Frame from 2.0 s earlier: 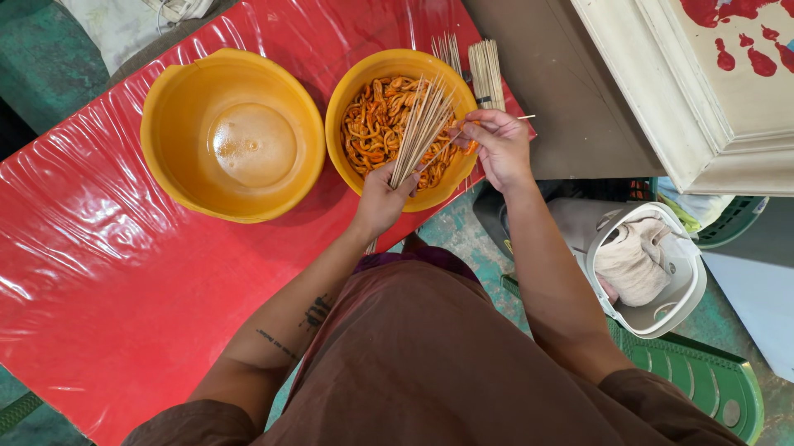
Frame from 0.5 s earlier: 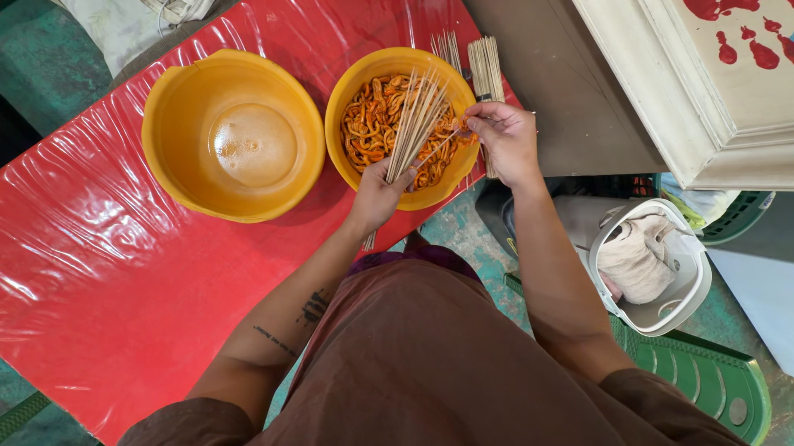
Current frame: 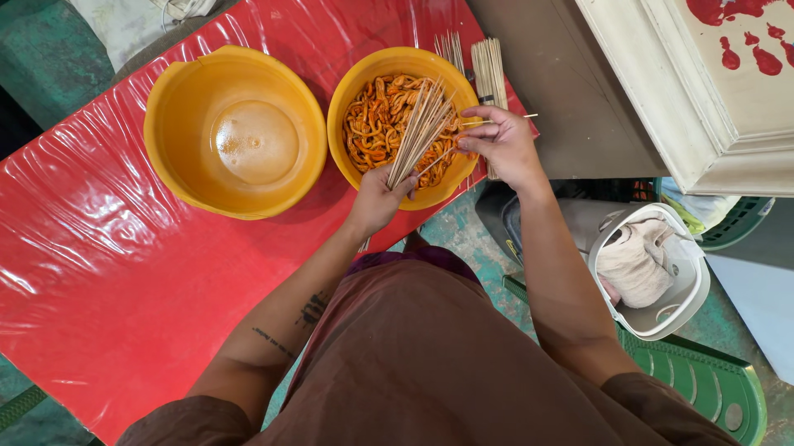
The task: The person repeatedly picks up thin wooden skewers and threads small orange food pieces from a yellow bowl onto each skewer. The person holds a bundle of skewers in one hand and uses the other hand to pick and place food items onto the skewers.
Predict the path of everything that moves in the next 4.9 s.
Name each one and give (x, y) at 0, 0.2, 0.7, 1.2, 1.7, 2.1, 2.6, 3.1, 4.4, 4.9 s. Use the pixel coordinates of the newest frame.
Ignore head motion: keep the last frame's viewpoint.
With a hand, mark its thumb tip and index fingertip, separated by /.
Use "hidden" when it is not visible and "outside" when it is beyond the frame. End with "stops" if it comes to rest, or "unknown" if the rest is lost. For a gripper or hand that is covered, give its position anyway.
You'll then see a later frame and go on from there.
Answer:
single wooden skewer: (439, 159) (439, 162) (436, 152) (439, 149) (438, 153) (443, 149) (442, 148) (448, 144) (437, 152) (442, 145)
orange food strip: (462, 136) (461, 148) (455, 134) (462, 128) (457, 134) (464, 129) (461, 128) (469, 125) (438, 154) (443, 144)
left hand: (415, 180)/(416, 180) (417, 182)/(420, 185) (416, 168)/(420, 168) (414, 174)/(418, 174) (416, 174)/(420, 174) (422, 170)/(426, 170) (421, 168)/(425, 166) (427, 174)/(432, 171) (429, 168)/(436, 158) (431, 170)/(436, 166)
right hand: (464, 140)/(462, 115) (462, 144)/(459, 121) (472, 140)/(467, 126) (474, 117)/(483, 105) (466, 124)/(472, 107) (482, 120)/(490, 102) (477, 126)/(484, 111) (488, 114)/(489, 102) (447, 139)/(435, 139) (437, 152)/(438, 132)

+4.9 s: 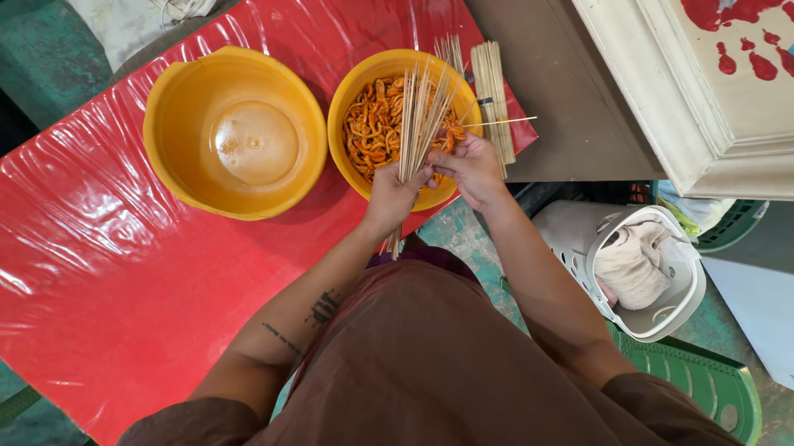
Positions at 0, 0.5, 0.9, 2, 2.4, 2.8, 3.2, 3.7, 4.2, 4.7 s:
bundle of wooden skewers: (416, 136) (411, 138) (404, 133) (353, 128) (402, 126) (400, 122) (379, 125) (400, 134) (402, 139) (405, 139)
single wooden skewer: (439, 146) (437, 147) (431, 140) (381, 107) (421, 136) (419, 125) (423, 135) (427, 147) (433, 151) (435, 150)
orange food strip: (440, 145) (435, 153) (429, 148) (421, 143) (418, 142) (421, 144) (423, 147) (426, 151) stops
orange food strip: hidden hidden hidden hidden (426, 164) (436, 153) (453, 147) (474, 121) (490, 116) (480, 127)
left hand: (429, 171)/(434, 167) (424, 170)/(429, 167) (421, 164)/(425, 164) (371, 153)/(376, 163) (419, 162)/(419, 161) (422, 151)/(423, 156) (401, 155)/(395, 167) (412, 171)/(416, 172) stops
right hand: (435, 153)/(435, 133) (444, 141)/(435, 138) (432, 149)/(431, 138) (401, 163)/(409, 160) (426, 170)/(423, 162) (435, 155)/(433, 150) (462, 143)/(463, 140) (485, 111)/(476, 108) (500, 99)/(487, 101) (482, 114)/(473, 114)

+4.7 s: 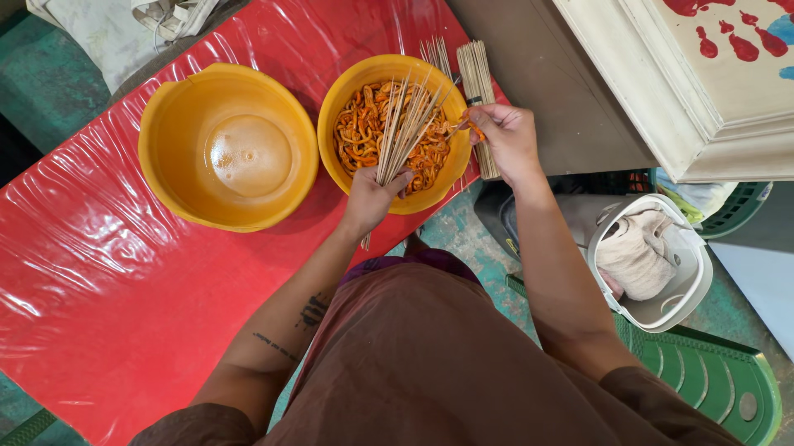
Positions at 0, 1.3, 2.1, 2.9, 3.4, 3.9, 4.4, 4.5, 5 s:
bundle of wooden skewers: (398, 141) (404, 143) (410, 151) (415, 145) (412, 143) (410, 142) (355, 137) stops
single wooden skewer: (428, 151) (435, 154) (443, 162) (444, 156) (443, 155) (441, 153) (378, 129) stops
orange food strip: (424, 155) (429, 160) (440, 167) (438, 164) (437, 163) (435, 160) hidden hidden hidden
orange food strip: (471, 126) (479, 121) (480, 124) (460, 139) (463, 128) (457, 132) hidden hidden hidden
left hand: (409, 175)/(412, 176) (412, 177)/(416, 178) (427, 187)/(430, 189) (432, 179)/(436, 178) (427, 177)/(433, 178) (426, 177)/(430, 178) (375, 162)/(379, 160) (369, 162)/(375, 159) (375, 166)/(380, 166)
right hand: (472, 113)/(464, 114) (486, 106)/(485, 95) (493, 118)/(495, 110) (475, 131)/(474, 124) (462, 134)/(462, 127) (474, 122)/(466, 123) (423, 163)/(420, 155) (409, 177)/(408, 171) (410, 165)/(416, 159)

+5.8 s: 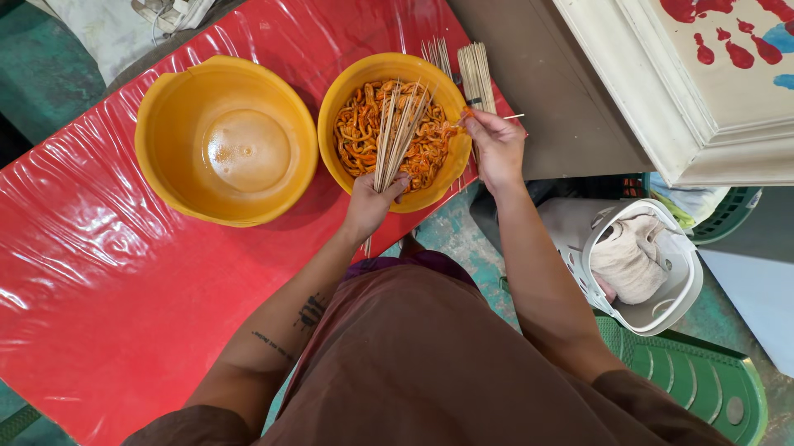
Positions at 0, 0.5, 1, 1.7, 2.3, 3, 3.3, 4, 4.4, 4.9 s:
orange food strip: (463, 119) (465, 126) (464, 124) (476, 124) (469, 127) (473, 117) (473, 119) (468, 120) (468, 124) (464, 136)
right hand: (470, 122)/(469, 109) (476, 113)/(468, 109) (473, 118)/(466, 112) (487, 112)/(489, 105) (472, 124)/(475, 109) (492, 107)/(492, 101) (489, 110)/(492, 102) (488, 117)/(495, 104) (487, 114)/(486, 105) (480, 127)/(479, 107)

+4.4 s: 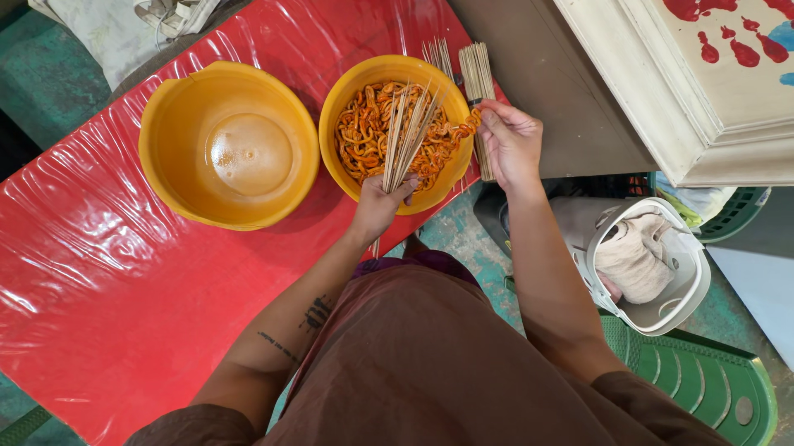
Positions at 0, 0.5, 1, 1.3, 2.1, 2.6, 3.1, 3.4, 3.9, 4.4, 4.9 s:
bundle of wooden skewers: (402, 147) (404, 150) (403, 149) (400, 146) (398, 146) (386, 147) (379, 175) (365, 165) (370, 144) (377, 141) (397, 144)
single wooden skewer: (443, 149) (439, 156) (442, 147) (440, 145) (443, 139) (445, 141) (471, 108) (470, 103) (459, 110) stops
orange food strip: (469, 124) (465, 135) (466, 123) (460, 119) (461, 113) (469, 100) hidden hidden hidden hidden hidden
left hand: (414, 181)/(419, 180) (413, 185)/(416, 183) (418, 184)/(420, 188) (418, 180)/(420, 185) (420, 180)/(422, 183) (403, 167)/(415, 178) (386, 200)/(392, 205) (379, 192)/(381, 196) (386, 172)/(386, 172) (393, 170)/(392, 170) (409, 176)/(407, 175)
right hand: (488, 114)/(487, 104) (481, 127)/(480, 106) (465, 131)/(471, 128) (452, 141)/(456, 134) (443, 139)/(440, 132) (462, 117)/(466, 106) (432, 123)/(422, 120) (424, 129)/(415, 121) (418, 163)/(418, 160) (429, 159)/(432, 155) (445, 142)/(448, 137)

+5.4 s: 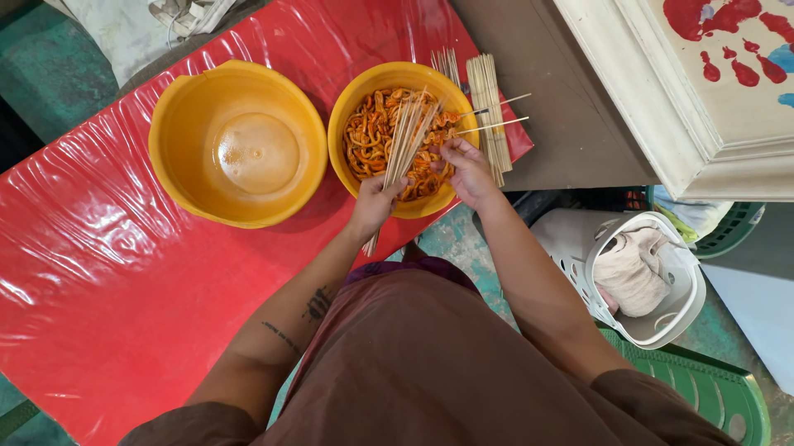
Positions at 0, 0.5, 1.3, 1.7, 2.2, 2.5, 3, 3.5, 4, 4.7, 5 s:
bundle of wooden skewers: (402, 151) (396, 167) (391, 154) (392, 154) (386, 154) (387, 152) (384, 151) (388, 155) (381, 142) (394, 146) (396, 145)
single wooden skewer: hidden (426, 159) (426, 154) (424, 156) (420, 154) (419, 156) (418, 153) (420, 158) (413, 145) (421, 155) (424, 152)
orange food strip: (442, 151) (447, 134) (451, 128) (447, 137) (450, 124) (450, 125) (447, 123) (445, 129) (447, 123) (453, 121) (446, 126)
left hand: (403, 180)/(408, 187) (404, 196)/(403, 196) (397, 181)/(401, 175) (398, 180)/(402, 175) (395, 180)/(398, 173) (394, 180)/(397, 175) (393, 179)/(396, 173) (391, 182)/(393, 176) (394, 169)/(397, 164) (398, 175)/(401, 168) (404, 171)/(407, 165)
right hand: (445, 148)/(445, 144) (455, 135)/(447, 128) (463, 125)/(451, 127) (449, 139)/(440, 136) (462, 121)/(464, 112) (457, 121)/(459, 111) (454, 122)/(455, 110) (447, 135)/(445, 114) (455, 129)/(453, 112) (457, 117)/(462, 98) (445, 131)/(445, 108)

